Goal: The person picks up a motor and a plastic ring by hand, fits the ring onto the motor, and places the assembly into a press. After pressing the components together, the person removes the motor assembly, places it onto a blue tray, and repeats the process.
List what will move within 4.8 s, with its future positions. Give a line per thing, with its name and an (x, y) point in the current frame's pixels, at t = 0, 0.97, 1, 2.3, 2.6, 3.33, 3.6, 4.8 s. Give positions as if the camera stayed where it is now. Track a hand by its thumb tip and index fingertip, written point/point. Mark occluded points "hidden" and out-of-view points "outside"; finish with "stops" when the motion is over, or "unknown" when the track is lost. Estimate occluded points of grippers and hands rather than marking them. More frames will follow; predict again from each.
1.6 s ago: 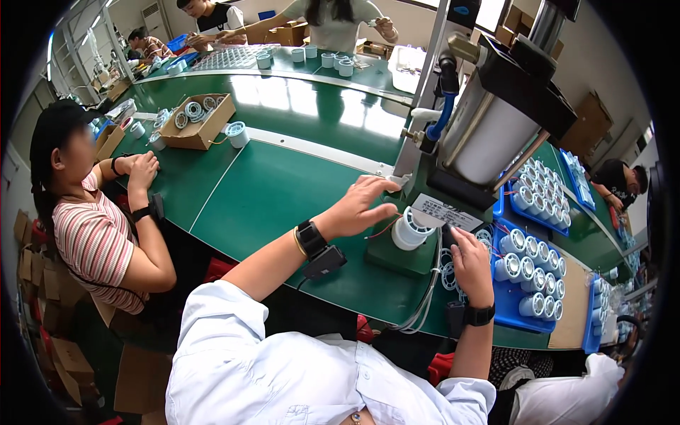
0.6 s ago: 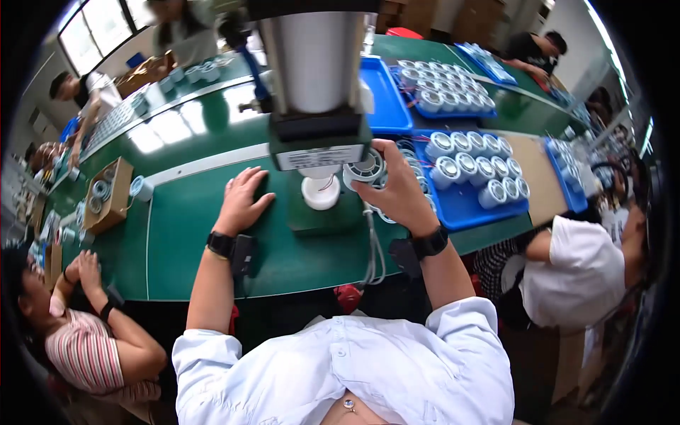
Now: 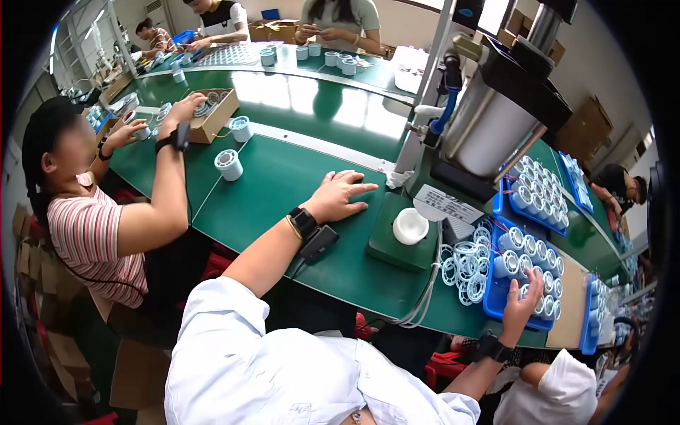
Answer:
light blue motor assembly: (227, 165) (304, 189) (309, 190) (411, 224) (411, 224) (508, 287) stops
left hand: (362, 209)/(367, 183) (309, 207)/(305, 175) (316, 209)/(313, 177) (362, 200)/(363, 180) (360, 210)/(364, 188) (354, 212)/(361, 189) (361, 181)/(360, 165) (367, 313)/(387, 287)
right hand: (514, 282)/(529, 270) (489, 257)/(487, 256) (489, 256)/(487, 255) (452, 245)/(451, 228) (424, 238)/(435, 217) (500, 298)/(521, 280) (500, 294)/(505, 286) (396, 316)/(400, 292)

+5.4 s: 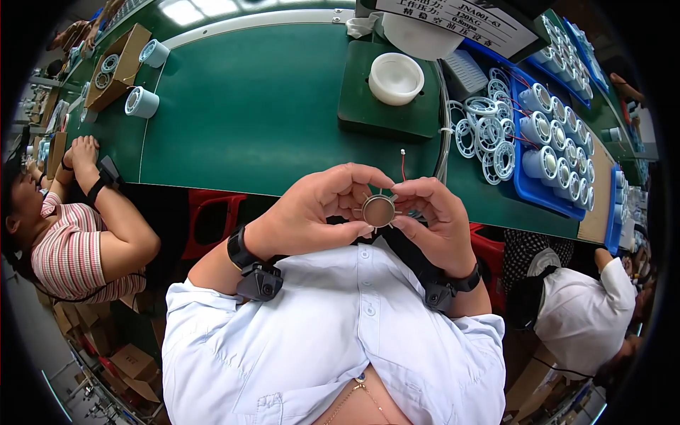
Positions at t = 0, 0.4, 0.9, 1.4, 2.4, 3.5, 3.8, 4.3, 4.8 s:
small round metal motor with wires: (378, 210) (381, 214) (385, 219) (390, 223) (384, 215) (366, 205) (367, 201) (285, 68) hidden
left hand: (366, 232)/(385, 185) (381, 228)/(398, 189) (387, 243)/(403, 215) (379, 247)/(400, 203) (370, 237)/(388, 189) (370, 238)/(347, 188) (370, 235)/(346, 184) (282, 76)/(289, 48) outside
right hand: (391, 224)/(393, 188) (462, 264)/(399, 230) (434, 250)/(352, 209) (482, 196)/(443, 162) (411, 231)/(408, 193) (382, 223)/(384, 191) (381, 220)/(384, 188) (477, 191)/(478, 190) (471, 192)/(471, 192)

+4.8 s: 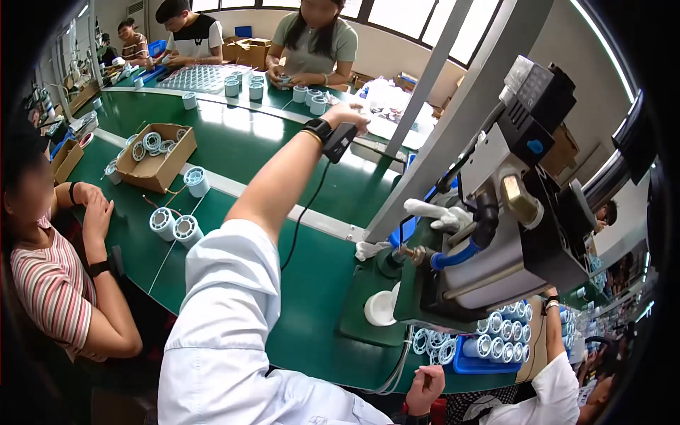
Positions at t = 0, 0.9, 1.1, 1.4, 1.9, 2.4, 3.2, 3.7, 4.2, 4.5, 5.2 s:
light blue motor assembly: (188, 231) (188, 231) (194, 230) (233, 250) (311, 296) (323, 323) (382, 293) (377, 296) (371, 286) (422, 289) (492, 332)
light blue motor assembly: (163, 223) hidden hidden hidden (279, 275) (278, 278) (278, 278) (274, 281) (271, 283) (274, 290) (311, 318)
light blue motor assembly: hidden (147, 219) (147, 219) (184, 227) (250, 260) (246, 251) stops
left hand: (368, 122)/(359, 111) (214, 224)/(206, 199) (197, 227)/(191, 205) (239, 249)/(233, 226) (301, 313)/(315, 284) (323, 347)/(321, 314) (381, 314)/(389, 283) (316, 295)/(326, 256) (266, 289)/(288, 264) (267, 298)/(288, 274) (314, 335)/(314, 298)
right hand: (421, 370)/(421, 371) (427, 366)/(428, 366) (426, 366)/(427, 366) (425, 366)/(426, 365) (424, 367)/(425, 365) (440, 350)/(441, 348) (453, 339)/(454, 336) (423, 309)/(424, 294) (372, 306)/(393, 288) (412, 313)/(441, 282) (521, 363)/(531, 363)

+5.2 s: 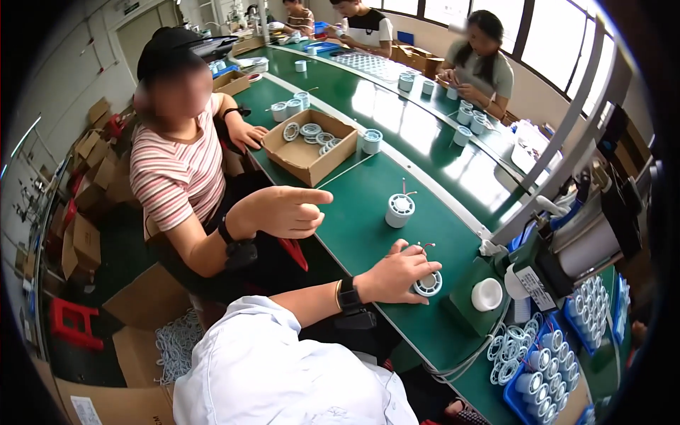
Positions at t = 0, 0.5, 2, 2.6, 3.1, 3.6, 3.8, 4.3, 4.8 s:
light blue motor assembly: (529, 385) (529, 385) (529, 385) (529, 385) (529, 385) (540, 367) stops
light blue motor assembly: (543, 378) (547, 413) (554, 413) (554, 413) (554, 413) (554, 413) (558, 402) (552, 412) (552, 412)
light blue motor assembly: (427, 282) (415, 270) (418, 281) (417, 281) (416, 281) (421, 281) (422, 282) (437, 282) (498, 287)
left hand: (421, 298)/(439, 263) (401, 254)/(406, 239) (401, 290)/(426, 255) (400, 291)/(425, 257) (400, 290)/(423, 257) (404, 291)/(428, 259) (405, 292)/(431, 258) (422, 298)/(441, 268) (485, 303)/(498, 273)
right hand: outside (542, 409)/(553, 413) unknown

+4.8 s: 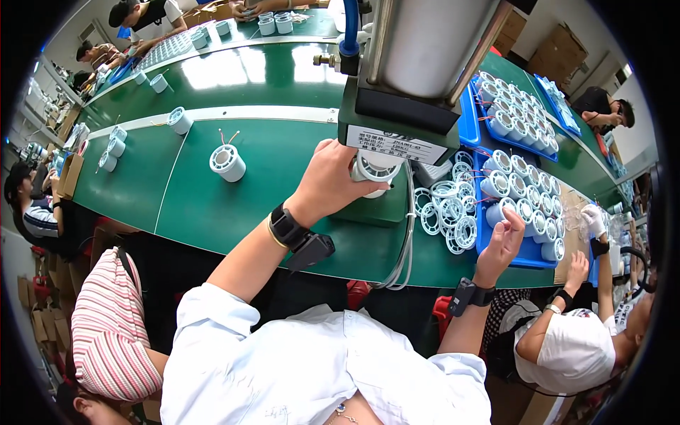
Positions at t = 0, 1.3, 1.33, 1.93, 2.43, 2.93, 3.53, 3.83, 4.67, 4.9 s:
light blue motor assembly: (375, 168) (412, 149) (425, 149) (544, 242) (543, 249) (543, 249) (543, 249) (543, 249) hidden hidden
light blue motor assembly: (226, 163) (268, 202) (271, 201) (278, 209) (349, 177) (374, 167) (374, 170) (420, 162) (538, 247) (531, 248)
left hand: (379, 190)/(370, 150) (268, 211)/(264, 171) (271, 213)/(266, 172) (283, 230)/(275, 192) (352, 200)/(346, 156) (374, 187)/(370, 153) (304, 169)/(302, 150) (301, 171)/(300, 151) (303, 172)/(303, 150) (306, 172)/(307, 151)
right hand: (500, 225)/(505, 211) (384, 169)/(402, 137) (395, 166)/(416, 134) (536, 247)/(558, 237) (480, 214)/(497, 191) (441, 193)/(445, 168) (403, 181)/(404, 156) (399, 169)/(404, 150) (530, 245)/(548, 234) (485, 236)/(495, 220)

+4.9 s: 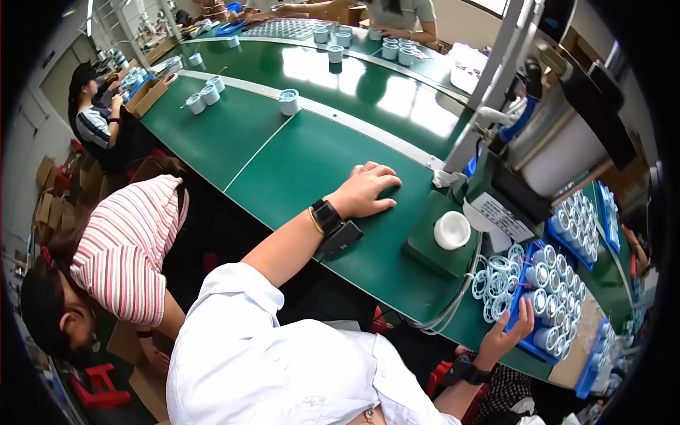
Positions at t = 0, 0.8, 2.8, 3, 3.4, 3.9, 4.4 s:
left hand: (389, 202)/(397, 183) (380, 196)/(384, 181) (379, 199)/(387, 179) (380, 199)/(387, 179) (385, 187)/(392, 170) (403, 180)/(408, 156) (401, 181)/(404, 156)
right hand: (513, 315)/(526, 303) (507, 310)/(509, 306) (499, 310)/(501, 304) (500, 309)/(500, 305) (482, 317)/(482, 316) (516, 289)/(514, 285) (521, 281)/(520, 276)

